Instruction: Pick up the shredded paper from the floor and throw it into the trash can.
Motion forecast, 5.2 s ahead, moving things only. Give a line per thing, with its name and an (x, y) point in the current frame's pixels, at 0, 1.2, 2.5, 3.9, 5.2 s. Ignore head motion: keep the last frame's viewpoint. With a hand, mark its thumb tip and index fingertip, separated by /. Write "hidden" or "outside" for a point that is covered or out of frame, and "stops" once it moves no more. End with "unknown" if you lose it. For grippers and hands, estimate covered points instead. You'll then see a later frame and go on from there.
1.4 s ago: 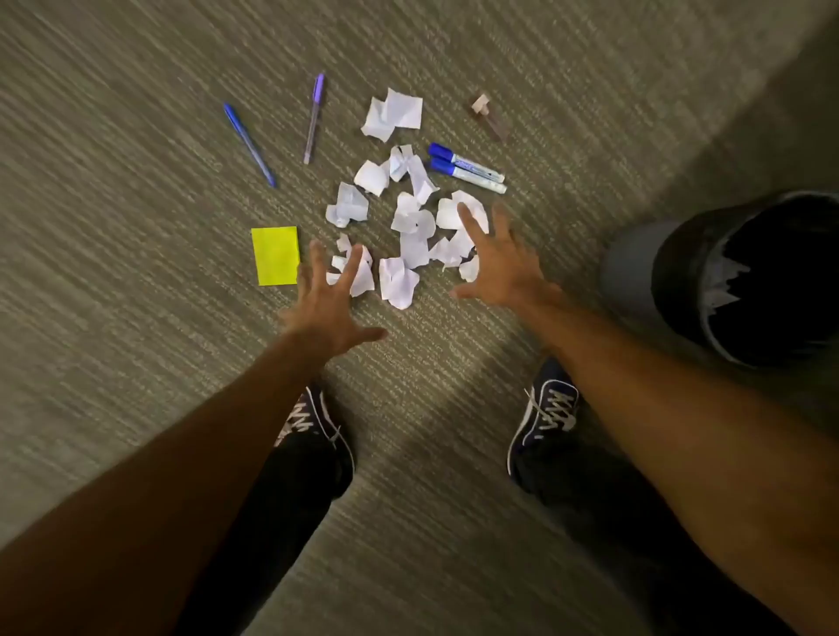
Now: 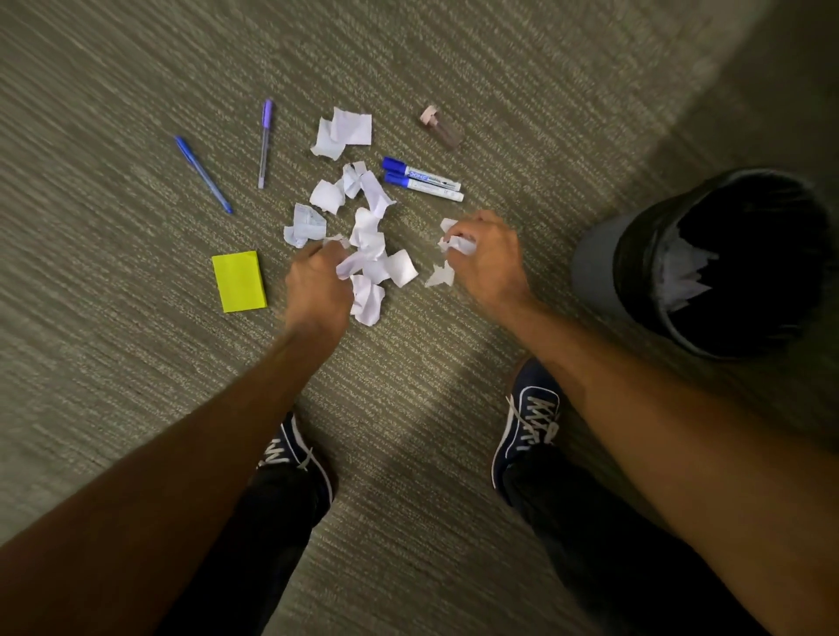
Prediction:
white paper scraps: (334, 247) (755, 255) hidden hidden hidden
white paper scraps: (455, 244) (769, 279) hidden hidden hidden
white paper scraps: (367, 300) (367, 300) (367, 300) (352, 292) (783, 241)
white paper scraps: (372, 249) (372, 249) (372, 249) (381, 255) (779, 298)
left hand: (329, 277)/(341, 257) (737, 275)/(737, 230) (433, 336)/(390, 254) (344, 308)/(348, 283) (746, 294)/(800, 251)
right hand: (452, 250)/(448, 236) (754, 280)/(755, 268) (473, 293)/(468, 228) (393, 270)/(377, 257) (786, 312)/(786, 299)

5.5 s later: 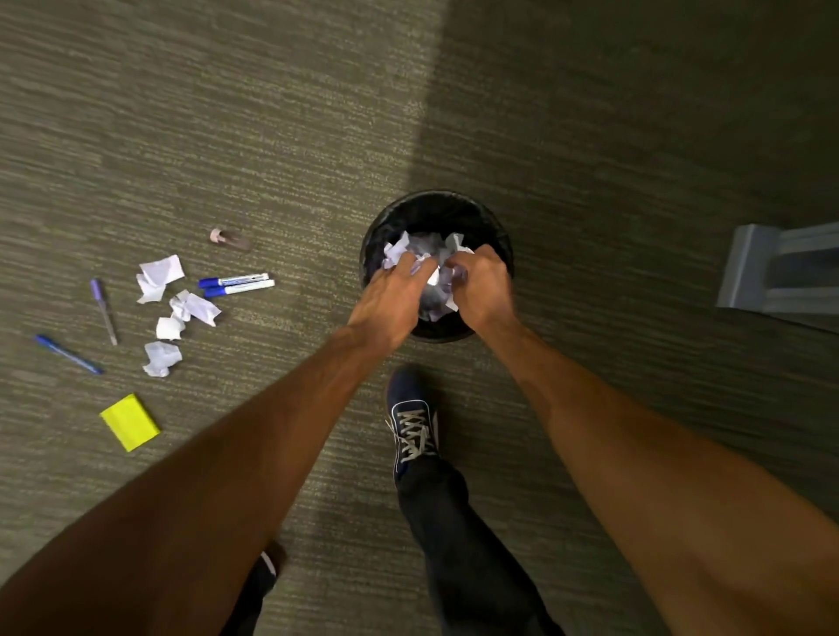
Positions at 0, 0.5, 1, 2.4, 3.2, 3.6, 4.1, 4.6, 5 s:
white paper scraps: (161, 358) (161, 358) (161, 358) hidden (128, 346) (108, 330) (290, 271) (407, 246) hidden
white paper scraps: (159, 277) (159, 277) (159, 277) (156, 280) (155, 302) (180, 295) (361, 259) (445, 253) hidden
left hand: (407, 297)/(431, 255) (427, 275)/(405, 224) (268, 345)/(234, 304) (165, 356)/(159, 332) (136, 352)/(141, 352) (120, 340)/(121, 329) (296, 289)/(300, 271) (434, 269)/(430, 245) (411, 256)/(398, 231)
right hand: (462, 273)/(451, 265) (467, 275)/(457, 252) (354, 319)/(332, 292) (171, 316)/(135, 277) (161, 314)/(164, 313) (180, 321)/(180, 316) (347, 290)/(353, 287) (440, 273)/(443, 277) (454, 269)/(455, 254)

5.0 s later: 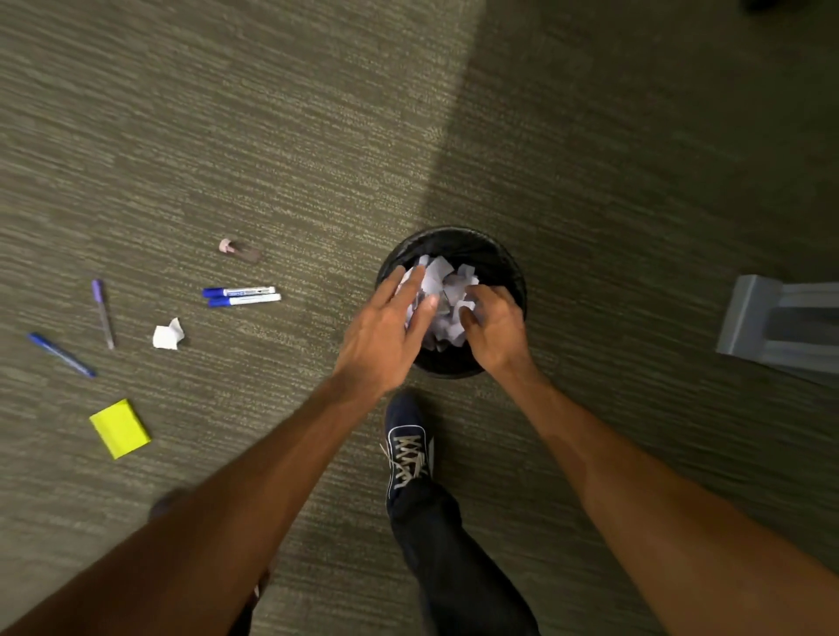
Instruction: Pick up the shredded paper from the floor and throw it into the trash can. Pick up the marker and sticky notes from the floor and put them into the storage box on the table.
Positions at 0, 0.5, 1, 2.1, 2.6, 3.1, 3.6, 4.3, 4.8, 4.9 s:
small white paper scrap: (168, 334) (168, 334) (168, 334) (200, 351) (329, 321) (448, 304) hidden hidden hidden hidden
left hand: (432, 300)/(418, 269) (160, 383)/(126, 326) (103, 405)/(66, 367) (136, 386)/(98, 347) (233, 365)/(196, 306) (342, 349)/(314, 292) (313, 352)/(280, 297) (205, 359)/(168, 324) (196, 364)/(166, 335) (193, 367)/(165, 338)
right hand: (469, 309)/(470, 292) (320, 350)/(311, 333) (167, 388)/(170, 360) (198, 353)/(183, 353) (320, 325)/(308, 308) (446, 324)/(438, 292) (388, 320)/(378, 289) (238, 323)/(233, 292) (247, 314)/(231, 293) (241, 311)/(232, 295)

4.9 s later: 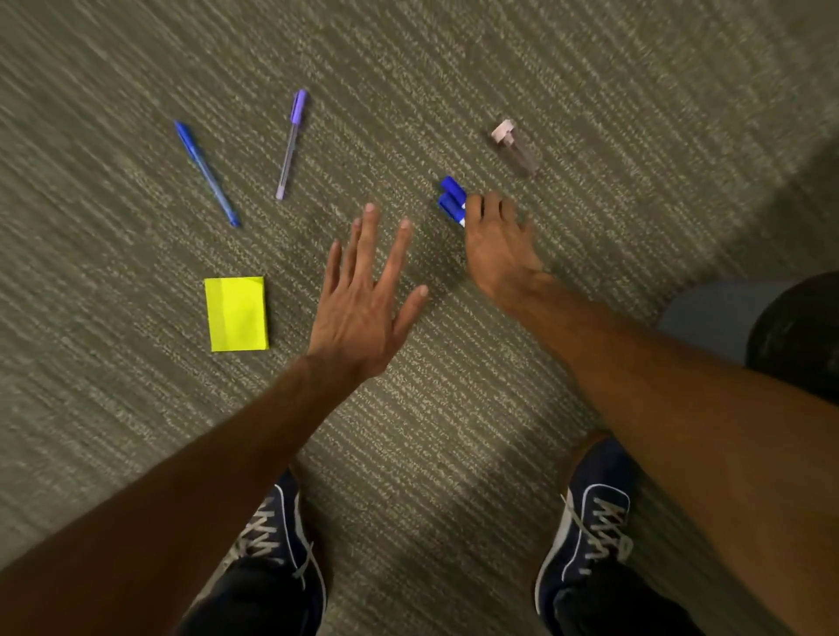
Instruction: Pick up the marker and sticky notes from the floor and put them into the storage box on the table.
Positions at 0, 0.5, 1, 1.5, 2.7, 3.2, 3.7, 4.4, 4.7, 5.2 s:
pair of blue-capped markers: (463, 211) (456, 241) (435, 298) (383, 329) hidden hidden hidden hidden hidden hidden
left hand: (422, 285)/(398, 223) (371, 288)/(336, 226) (272, 325)/(212, 282) (255, 324)/(205, 313) unknown
right hand: (489, 233)/(481, 205) (451, 241)/(465, 231) (409, 296)/(426, 311) (355, 324)/(370, 346) unknown

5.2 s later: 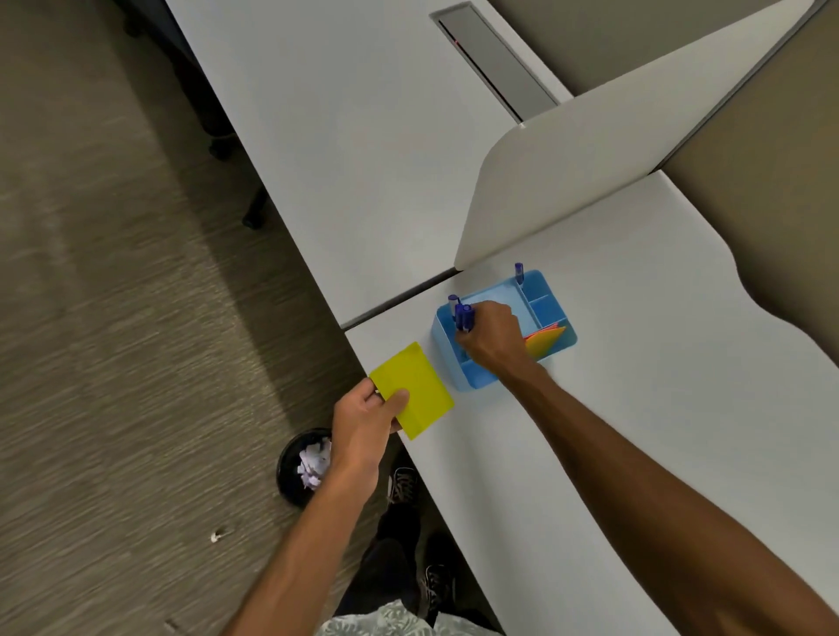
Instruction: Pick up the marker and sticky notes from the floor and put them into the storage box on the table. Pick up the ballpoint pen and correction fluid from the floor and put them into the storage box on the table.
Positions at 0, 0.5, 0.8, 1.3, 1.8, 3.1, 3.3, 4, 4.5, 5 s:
yellow sticky note pad: (412, 389) (410, 373) (420, 367) (487, 389) (578, 349) (545, 356) (545, 356) hidden hidden hidden
left hand: (405, 393)/(409, 379) (404, 377)/(406, 363) (409, 367)/(409, 357) (479, 365)/(477, 352) (486, 361)/(457, 306) (429, 463)/(396, 395) (392, 535)/(351, 469) outside outside outside
right hand: (459, 331)/(467, 328) (446, 325)/(460, 302) (452, 316)/(467, 300) (506, 365)/(506, 367) (593, 358)/(617, 337) (494, 464)/(511, 400) (481, 541)/(487, 460) outside outside outside

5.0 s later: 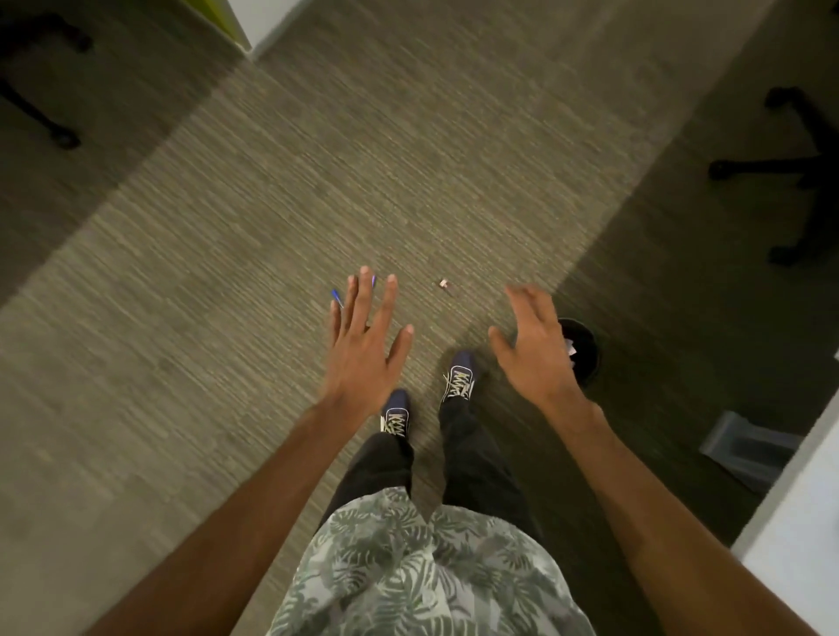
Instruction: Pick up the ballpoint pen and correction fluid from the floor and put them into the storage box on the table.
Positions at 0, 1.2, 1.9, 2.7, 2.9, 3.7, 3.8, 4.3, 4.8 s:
blue ballpoint pen: (337, 298) (337, 298) (356, 291) (366, 294) (377, 288) (479, 250) (499, 248) (601, 278) (689, 386)
purple ballpoint pen: (374, 282) (374, 282) (370, 287) (370, 286) (381, 280) (490, 233) (513, 230) (631, 265) (729, 387)
small clear correction fluid bottle with pink cap: (446, 287) (446, 287) (443, 285) (436, 289) (434, 293) (523, 265) (549, 265) (662, 325) (789, 483)
left hand: (406, 328)/(389, 282) (368, 298)/(347, 281) (368, 299)/(351, 282) (365, 296)/(364, 294) (378, 292)/(377, 289) (499, 249)/(489, 237) (521, 248)/(513, 234) (637, 295)/(636, 271) (730, 428)/(739, 397)
right hand: (495, 331)/(508, 286) (431, 290)/(434, 276) (446, 288)/(442, 279) (432, 290)/(433, 283) (430, 290)/(433, 281) (523, 258)/(528, 244) (550, 258)/(556, 243) (679, 320)/(690, 300) (827, 488)/outside

